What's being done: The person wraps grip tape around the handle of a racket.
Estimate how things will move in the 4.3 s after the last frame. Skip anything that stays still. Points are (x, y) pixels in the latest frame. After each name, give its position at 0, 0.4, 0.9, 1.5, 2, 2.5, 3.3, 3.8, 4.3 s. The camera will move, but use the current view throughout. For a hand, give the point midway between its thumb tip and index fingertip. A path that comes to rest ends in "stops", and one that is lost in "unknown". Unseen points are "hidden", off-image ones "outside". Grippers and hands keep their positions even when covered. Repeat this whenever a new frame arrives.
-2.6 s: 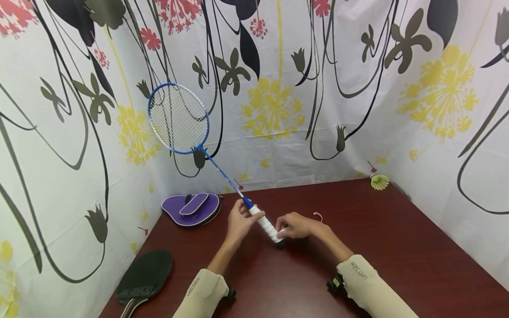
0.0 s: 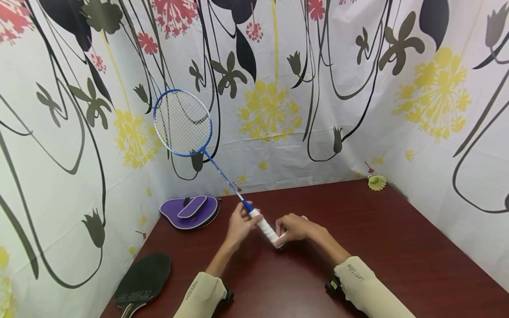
blue and white badminton racket: (216, 166) (220, 164) (217, 164) (219, 161) (212, 166) (217, 163) (204, 165) (206, 164) (210, 160)
white grip tape: (267, 230) (266, 232) (264, 234) (264, 233) (266, 230) (268, 226) (263, 222) stops
left hand: (262, 209) (263, 208) (259, 208) (258, 206) (256, 206) (258, 207) (251, 199) stops
right hand: (283, 241) (281, 245) (281, 243) (278, 245) (281, 239) (283, 238) (278, 230) stops

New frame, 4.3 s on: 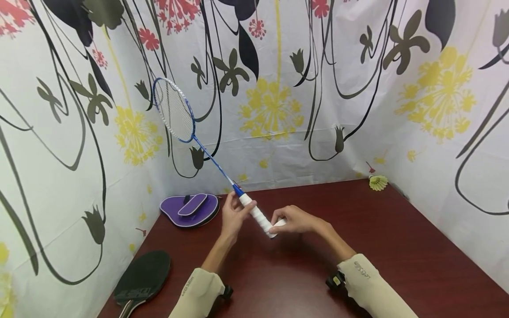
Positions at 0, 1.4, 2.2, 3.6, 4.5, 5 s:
blue and white badminton racket: (211, 158) (209, 162) (213, 173) (212, 173) (207, 175) (200, 184)
white grip tape: (261, 218) (267, 223) (275, 234) (273, 232) (269, 231) (272, 227)
left hand: (253, 196) (258, 202) (267, 213) (262, 208) (257, 207) (258, 213)
right hand: (276, 231) (283, 235) (293, 242) (290, 243) (294, 235) (294, 232)

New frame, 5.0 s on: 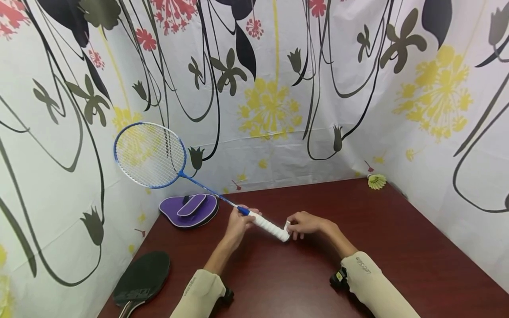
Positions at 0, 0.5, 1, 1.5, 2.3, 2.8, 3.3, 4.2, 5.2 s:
blue and white badminton racket: (199, 185) (201, 182) (200, 182) (204, 179) (201, 184) (204, 175) (204, 177) (208, 175) (210, 174)
left hand: (257, 213) (257, 210) (257, 212) (258, 211) (254, 210) (253, 204) (254, 203) (256, 209) (259, 210)
right hand: (293, 232) (289, 229) (290, 233) (291, 234) (292, 235) (289, 237) (289, 236) (286, 238) (284, 243)

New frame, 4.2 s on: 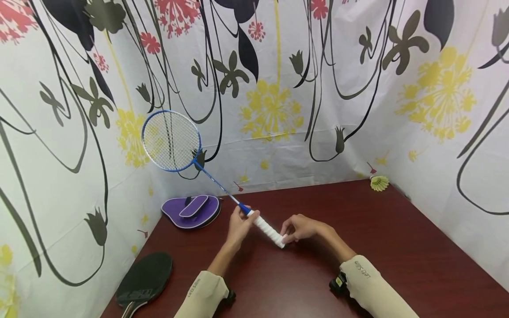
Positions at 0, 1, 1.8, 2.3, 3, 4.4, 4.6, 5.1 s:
blue and white badminton racket: (210, 176) (212, 176) (213, 176) (214, 174) (216, 168) (256, 163) (261, 168) (284, 202)
white grip tape: (269, 231) (269, 233) (270, 233) (271, 232) (268, 232) (225, 250) (220, 248) (206, 246)
left hand: (259, 210) (261, 212) (262, 211) (259, 208) (257, 202) (244, 215) (244, 217) (239, 231)
right hand: (288, 240) (286, 244) (289, 245) (289, 245) (284, 244) (333, 174) (345, 160) (376, 144)

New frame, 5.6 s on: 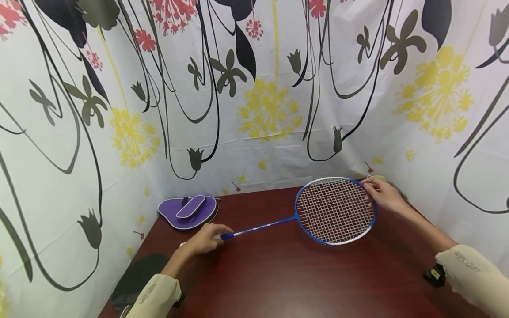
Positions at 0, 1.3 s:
blue and white badminton racket: (280, 222) (271, 231)
right hand: (368, 183) (358, 216)

